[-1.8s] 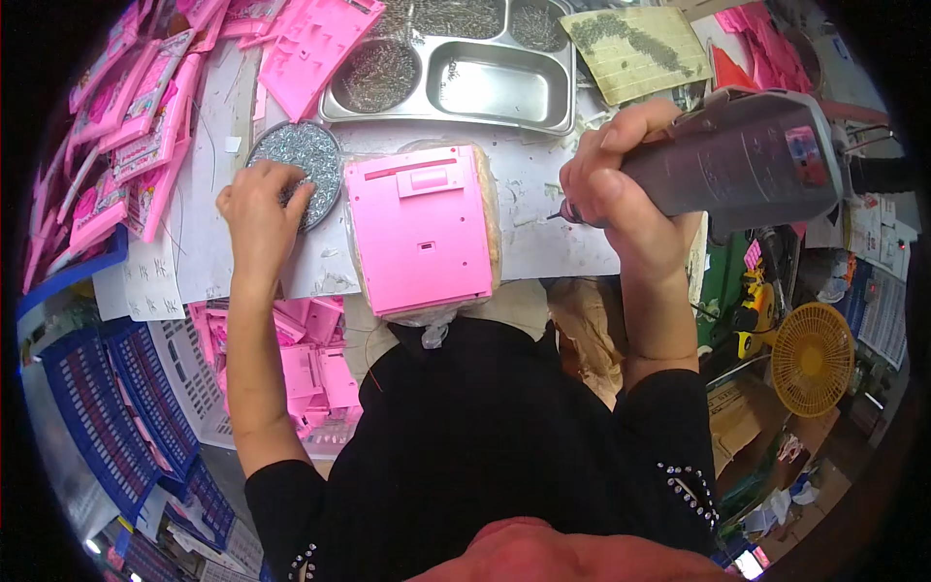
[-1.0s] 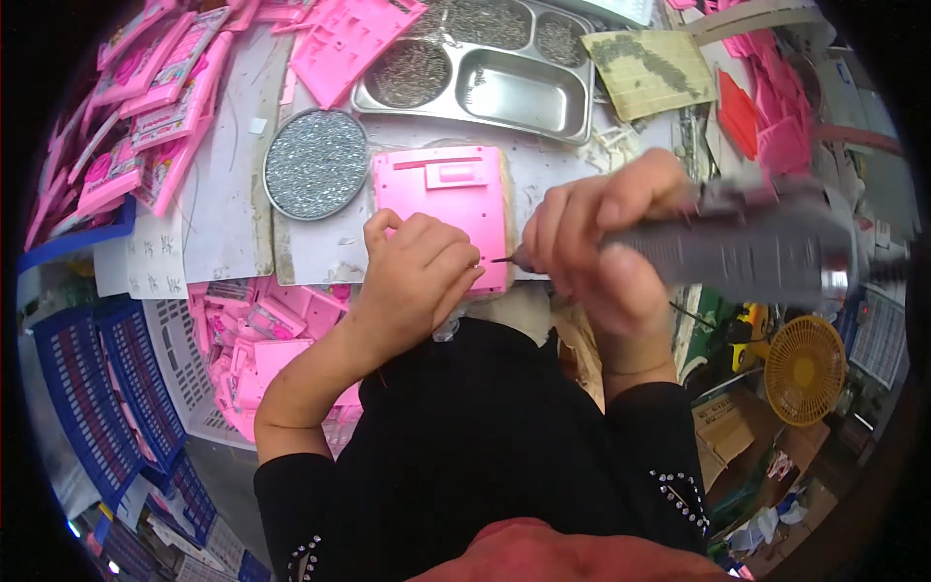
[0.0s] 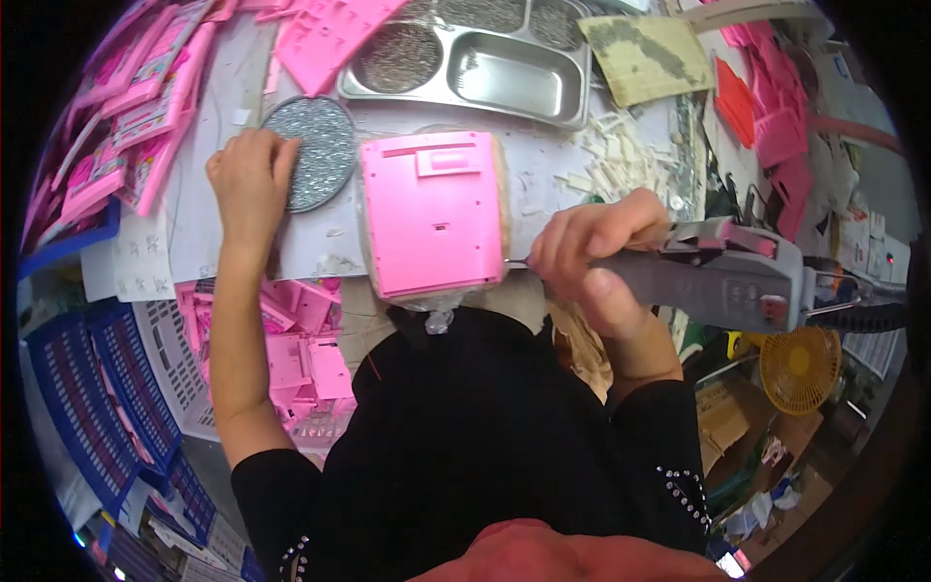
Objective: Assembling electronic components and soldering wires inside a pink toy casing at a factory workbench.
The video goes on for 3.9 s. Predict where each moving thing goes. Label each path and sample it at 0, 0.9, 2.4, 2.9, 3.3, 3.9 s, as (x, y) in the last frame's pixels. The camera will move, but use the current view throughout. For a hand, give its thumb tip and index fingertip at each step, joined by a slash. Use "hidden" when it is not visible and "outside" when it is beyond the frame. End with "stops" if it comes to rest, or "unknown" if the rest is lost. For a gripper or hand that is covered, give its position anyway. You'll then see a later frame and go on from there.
grey electric screwdriver: (691, 279) (639, 324) (625, 96) (674, 109) (560, 162) (487, 98)
left hand: (293, 140)/(280, 154) (293, 163)/(292, 150) (443, 254)/(441, 247) (439, 250)/(440, 240) (422, 231)/(422, 223) (392, 231)/(377, 226)
right hand: (587, 284)/(603, 235) (537, 319)/(560, 288) (496, 100)/(533, 102) (611, 151)/(595, 89) (480, 224)/(502, 173) (385, 133)/(426, 105)

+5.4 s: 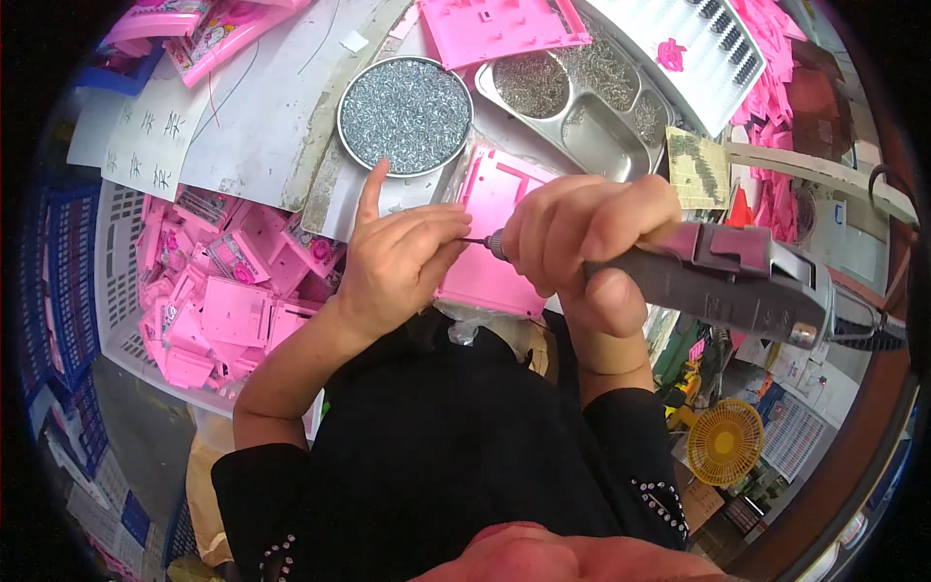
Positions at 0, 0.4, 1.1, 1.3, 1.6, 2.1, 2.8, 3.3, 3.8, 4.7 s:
grey electric screwdriver: (684, 279) (615, 359) (574, 408) (577, 436) (519, 499) (591, 493) (795, 344) (793, 303) (767, 297) (797, 286)
closed pink toy casing: (498, 233) (498, 233) (498, 233) (498, 233) (507, 221) (511, 213) (500, 225) (495, 228) (495, 230) (505, 234)
left hand: (461, 241)/(458, 233) (426, 234)/(419, 233) (442, 266)/(445, 257) (445, 272)/(446, 266) (446, 268)/(478, 252) (460, 265)/(484, 254) (497, 271)/(527, 247) (496, 272)/(529, 249) (500, 271)/(530, 247) (535, 214)/(542, 180)
right hand: (613, 292)/(606, 229) (519, 293)/(547, 256) (539, 336)/(541, 285) (536, 346)/(543, 299) (482, 348)/(503, 320) (468, 334)/(483, 312) (659, 277)/(664, 251) (635, 238)/(645, 221) (602, 218)/(620, 213) (710, 209)/(721, 186)

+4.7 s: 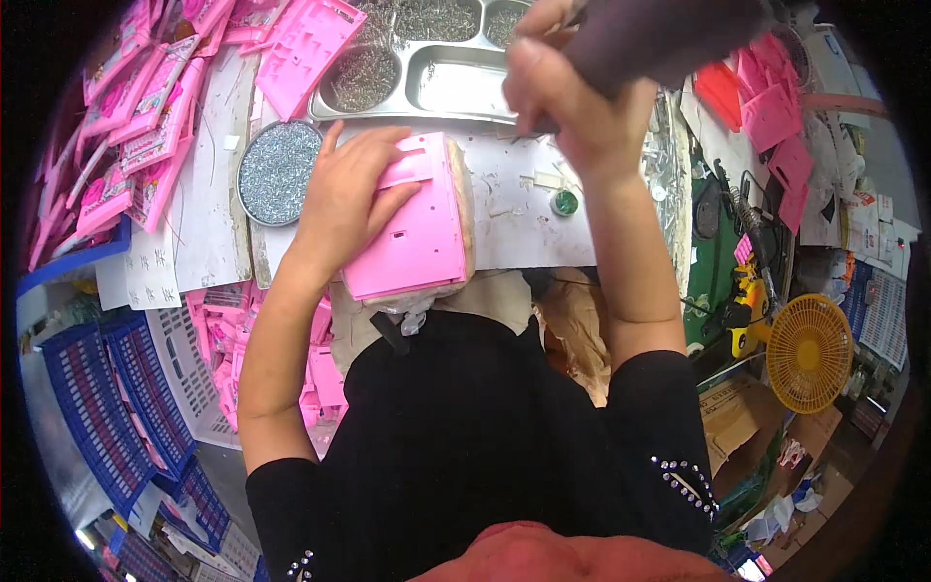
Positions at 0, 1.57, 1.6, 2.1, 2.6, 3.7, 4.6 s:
open pink toy casing with circuit board: hidden hidden hidden (161, 31) (408, 238) (404, 219) (422, 200)
right hand: (507, 62)/(519, 29) (571, 77)/(612, 25) (574, 87)/(614, 35) (465, 143)/(442, 136) (473, 161)/(405, 199) (449, 201)/(485, 181) (466, 284)/(448, 254)

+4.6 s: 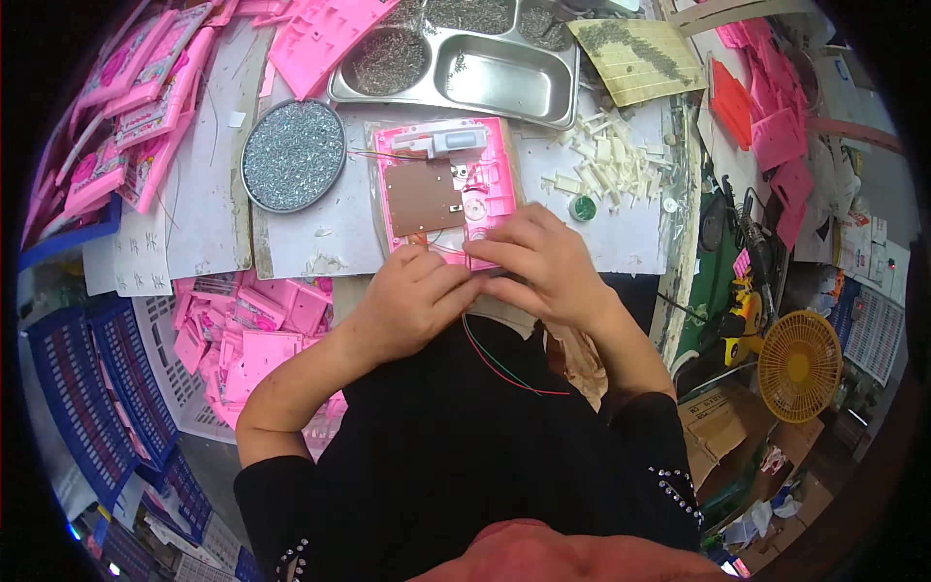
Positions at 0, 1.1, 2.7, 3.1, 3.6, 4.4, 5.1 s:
left hand: (466, 303)/(477, 284) (410, 288)/(402, 276) (409, 290)/(407, 273) (408, 291)/(408, 274) (444, 217)/(443, 203) (463, 185)/(454, 178) (453, 176)/(444, 173)
right hand: (486, 286)/(471, 255) (483, 224)/(484, 202) (487, 250)/(488, 233) (489, 256)/(479, 241) (517, 201)/(510, 177) (486, 215)/(490, 201) (482, 222)/(493, 217)

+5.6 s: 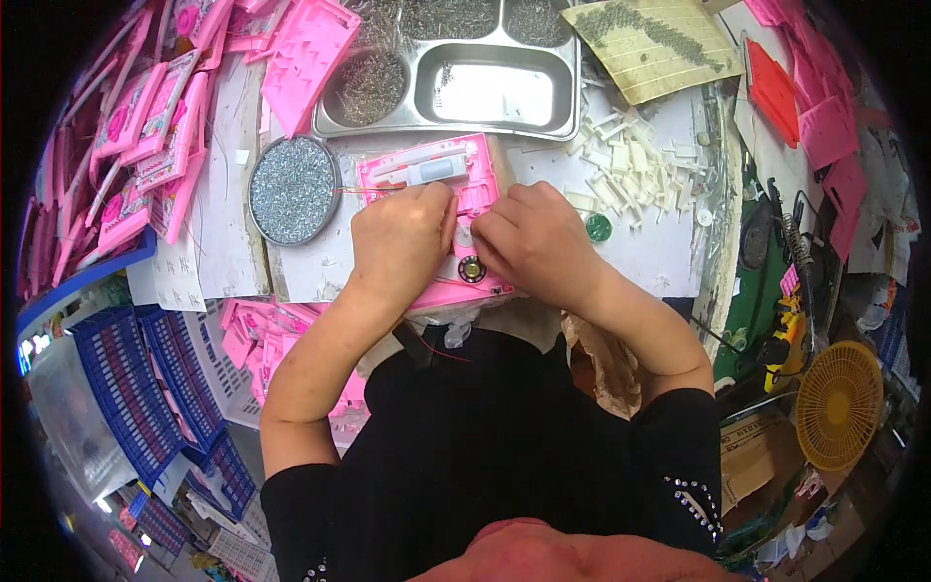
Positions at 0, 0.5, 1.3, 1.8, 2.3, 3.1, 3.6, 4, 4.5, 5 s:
left hand: (454, 202)/(442, 204) (451, 219)/(449, 199) (448, 241)/(443, 203) (453, 240)/(444, 203) (454, 239)/(446, 209) (461, 266)/(468, 248) (457, 261)/(458, 250) (457, 265)/(455, 235) (438, 268)/(451, 249) (422, 271)/(430, 256)
right hand: (484, 242)/(494, 239) (488, 241)/(498, 236) (484, 243)/(494, 239) (485, 244)/(492, 237) (481, 243)/(485, 234) (486, 265)/(490, 257) (466, 231)/(457, 221) (475, 266)/(475, 255) (519, 250)/(518, 238) (649, 144)/(644, 130)

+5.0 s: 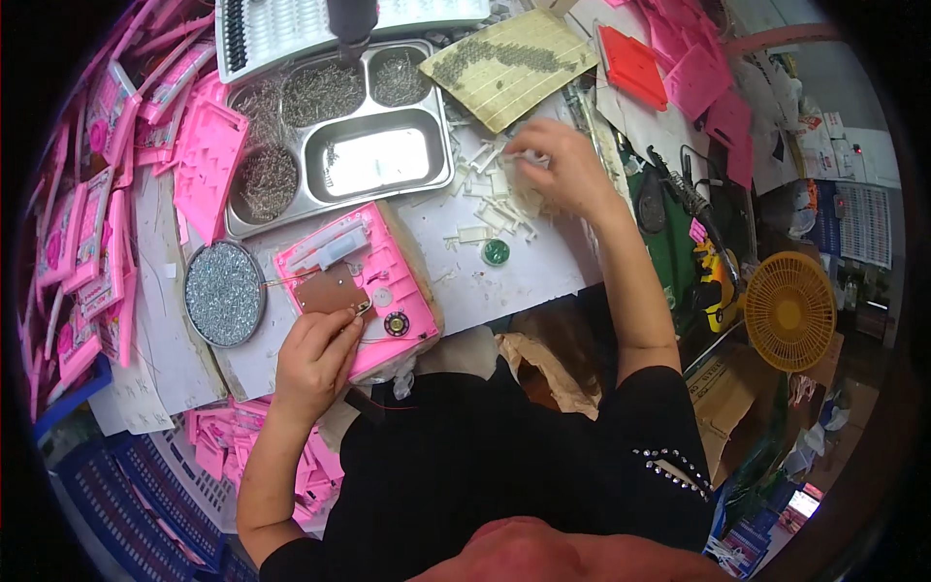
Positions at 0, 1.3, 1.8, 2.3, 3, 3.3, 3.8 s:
small white plastic latch: hidden (431, 305) (408, 326) (462, 267) (389, 296) (388, 299) (381, 300)
left hand: (354, 339)/(357, 324) (370, 301)/(374, 290) (381, 330)/(382, 319) (372, 323)/(384, 308) (375, 335)/(382, 317) (370, 344)/(373, 326) (366, 344)/(368, 331)
right hand: (522, 162)/(516, 150) (447, 314)/(436, 290) (435, 328)/(421, 310) (470, 285)/(460, 257) (415, 300)/(396, 286) (407, 301)/(393, 287) (414, 303)/(393, 286)

